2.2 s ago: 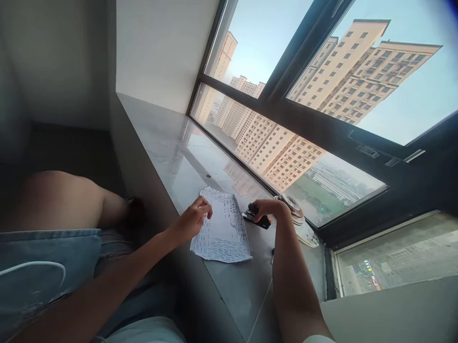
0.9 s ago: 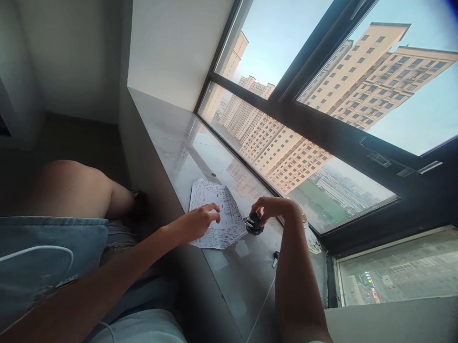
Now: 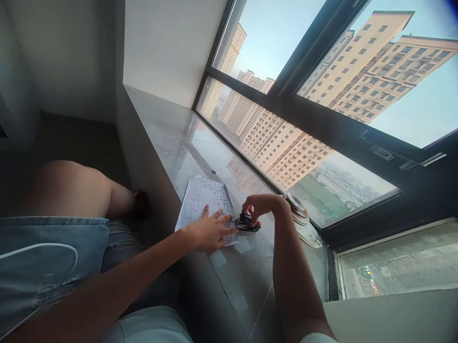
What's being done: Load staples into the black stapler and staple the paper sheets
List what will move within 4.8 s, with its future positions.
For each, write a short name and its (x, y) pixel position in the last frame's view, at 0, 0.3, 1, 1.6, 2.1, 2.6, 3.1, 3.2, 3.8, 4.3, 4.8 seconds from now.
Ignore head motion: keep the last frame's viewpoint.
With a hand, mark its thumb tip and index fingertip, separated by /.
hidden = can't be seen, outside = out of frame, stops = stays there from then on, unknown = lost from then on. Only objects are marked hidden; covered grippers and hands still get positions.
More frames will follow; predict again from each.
black stapler: (247, 223) (243, 223) (237, 220) (237, 220) (237, 220) (239, 217) (230, 182) (218, 185) (213, 193) stops
handwritten paper sheets: (207, 212) (210, 212) (211, 212) (210, 213) (209, 212) (213, 213) (214, 213) (216, 213) (219, 224) stops
left hand: (225, 241)/(240, 230) (226, 242)/(240, 228) (229, 244)/(236, 228) (229, 244)/(237, 228) (228, 244)/(236, 227) (226, 240)/(233, 224) (224, 236)/(230, 230) (224, 233)/(230, 234) (204, 197)/(197, 188) (215, 215)/(196, 197) (208, 195)/(198, 186)
right hand: (252, 229)/(243, 217) (244, 228)/(239, 218) (213, 183)/(218, 195) (220, 186)/(220, 192) unknown

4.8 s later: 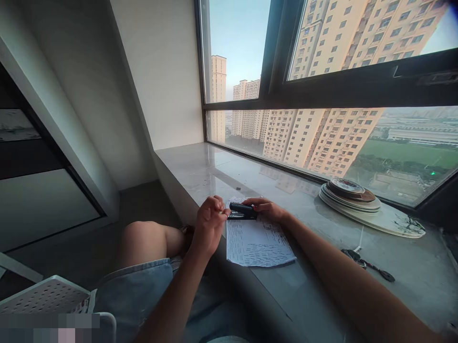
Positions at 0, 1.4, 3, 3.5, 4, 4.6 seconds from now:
black stapler: (243, 212) (231, 212) (246, 210) stops
left hand: (227, 217)/(216, 212) (205, 207)/(210, 202) (230, 212)/(224, 207) (246, 199)/(246, 199) unknown
right hand: (256, 210)/(245, 205) (242, 213)/(227, 212) unknown

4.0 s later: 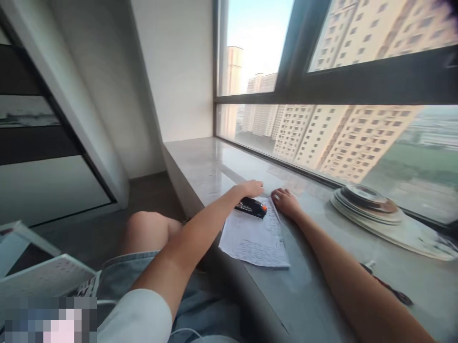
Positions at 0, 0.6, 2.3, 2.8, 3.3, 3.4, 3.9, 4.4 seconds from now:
black stapler: (252, 208) (252, 208) (252, 208) (252, 208) (252, 208) (252, 208) (241, 209) (242, 208)

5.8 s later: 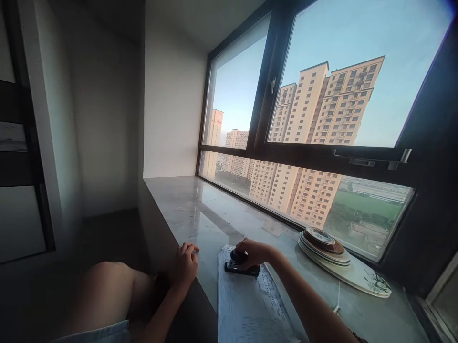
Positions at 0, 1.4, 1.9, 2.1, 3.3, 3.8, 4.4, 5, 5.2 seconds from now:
black stapler: (242, 263) (223, 258) (233, 260) (230, 255) (226, 249) (214, 249) (226, 254) (225, 256) (229, 254)
left hand: (191, 254)/(199, 252) (192, 251)/(201, 253) (222, 270)/(223, 256) (221, 266)/(219, 252) (201, 243)/(202, 240) (193, 244)/(194, 240) (202, 248)/(202, 241) (215, 244)/(211, 236) (209, 241)/(206, 236)
right hand: (243, 272)/(245, 262) (223, 235)/(222, 228) (237, 230)/(235, 235) (237, 231)/(237, 245) (225, 254)/(222, 249) (219, 251)/(207, 251) (219, 255)/(221, 246) (217, 251)/(217, 247) (239, 233)/(240, 234)

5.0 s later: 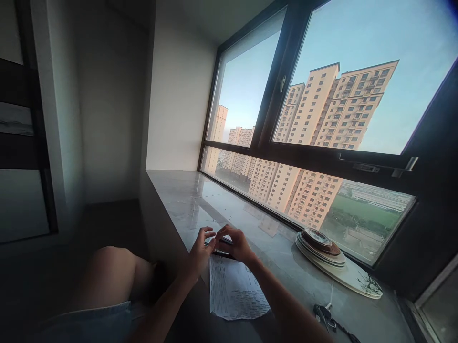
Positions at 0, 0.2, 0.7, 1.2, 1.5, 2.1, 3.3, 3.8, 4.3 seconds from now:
left hand: (216, 237)/(213, 229) (211, 233)/(208, 228) (212, 220)/(216, 221) (211, 225)/(213, 225) (202, 229)/(202, 229) (213, 237)/(218, 233) (212, 240)/(214, 237) (212, 241)/(214, 241) (208, 240)/(211, 241)
right hand: (218, 243)/(218, 239) (239, 228)/(240, 229) (249, 232)/(247, 231) (250, 226)/(245, 225) (231, 252)/(228, 247) stops

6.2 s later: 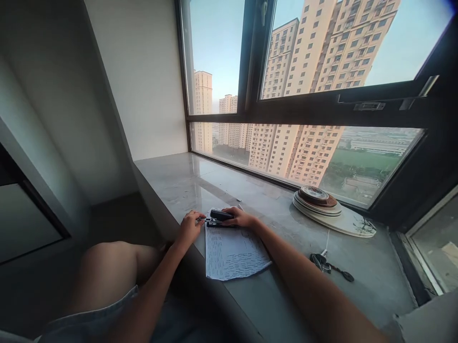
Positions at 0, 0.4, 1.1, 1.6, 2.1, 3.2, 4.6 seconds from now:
black stapler: (220, 219) (221, 219) (244, 220) (233, 211) (207, 220) (219, 225) (214, 211)
handwritten paper sheets: (233, 249) (233, 249) (233, 249) (234, 238) (202, 251) (225, 254) (225, 254)
left hand: (203, 220)/(207, 218) (202, 225)/(201, 215) (203, 224)/(203, 220) (198, 219)/(198, 215) (194, 218)/(195, 214) (213, 237)/(210, 219) (185, 213)/(189, 211)
right hand: (224, 225)/(222, 221) (223, 225)/(221, 221) (247, 207)/(241, 213) (231, 204)/(227, 200) (203, 213)/(197, 204) (222, 234)/(218, 227) (210, 219)/(201, 214)

